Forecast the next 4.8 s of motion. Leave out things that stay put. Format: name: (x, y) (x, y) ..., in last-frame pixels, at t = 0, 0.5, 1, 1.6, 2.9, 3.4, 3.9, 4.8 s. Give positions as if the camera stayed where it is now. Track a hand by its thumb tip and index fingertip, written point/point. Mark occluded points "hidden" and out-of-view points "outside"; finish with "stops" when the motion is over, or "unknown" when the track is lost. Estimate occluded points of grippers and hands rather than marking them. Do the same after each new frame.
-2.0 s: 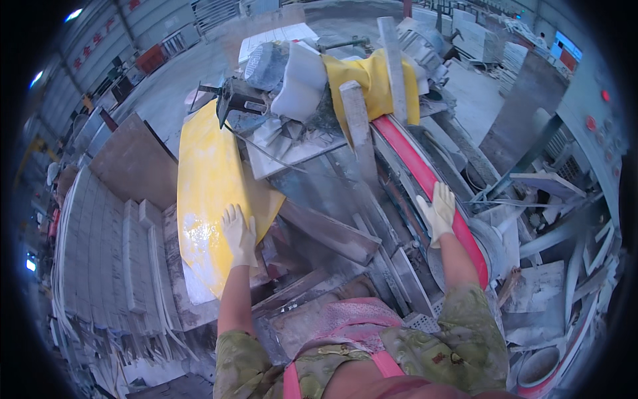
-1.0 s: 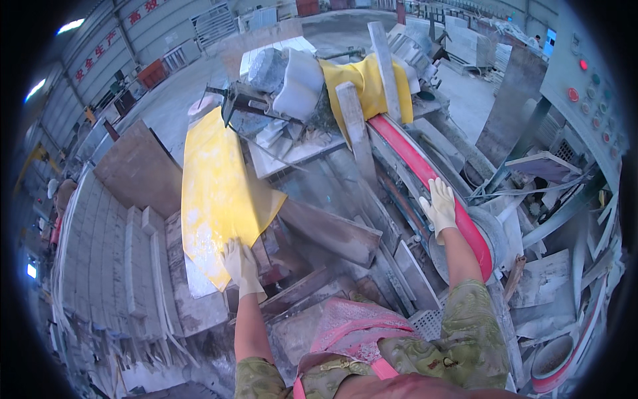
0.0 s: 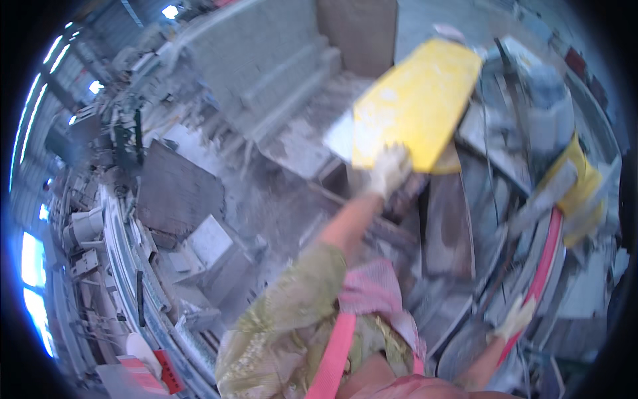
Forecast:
left hand: (407, 163)/(409, 147) (303, 131)/(342, 120) (294, 139)/(324, 128) (461, 167)/(459, 164) (516, 238)/(516, 253) (516, 244)/(518, 249) (513, 255)/(510, 261) (512, 258)/(513, 263)
right hand: (521, 298)/(534, 295) (521, 292)/(534, 292) (523, 293)/(533, 292) (519, 297)/(526, 295) (549, 247)/(554, 238) (511, 272)/(511, 272) (520, 257)/(516, 260) (513, 271)/(510, 272)

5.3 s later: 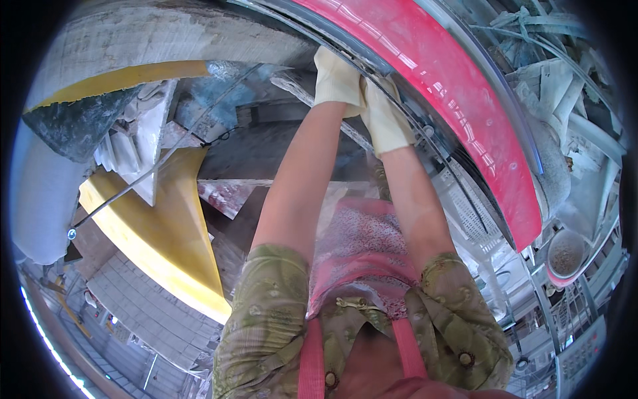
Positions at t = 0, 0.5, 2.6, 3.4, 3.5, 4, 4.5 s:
left hand: (360, 47)/(357, 34) (365, 84)/(366, 75) (280, 106)/(301, 83) (229, 333)/(231, 319) (244, 341)/(247, 329) (335, 327)/(338, 323) (347, 330)/(354, 327)
right hand: (371, 56)/(369, 49) (390, 46)/(385, 40) (350, 66)/(341, 57) (279, 113)/(266, 88) (241, 115)/(236, 93) (176, 317)/(173, 299) (234, 328)/(229, 322)

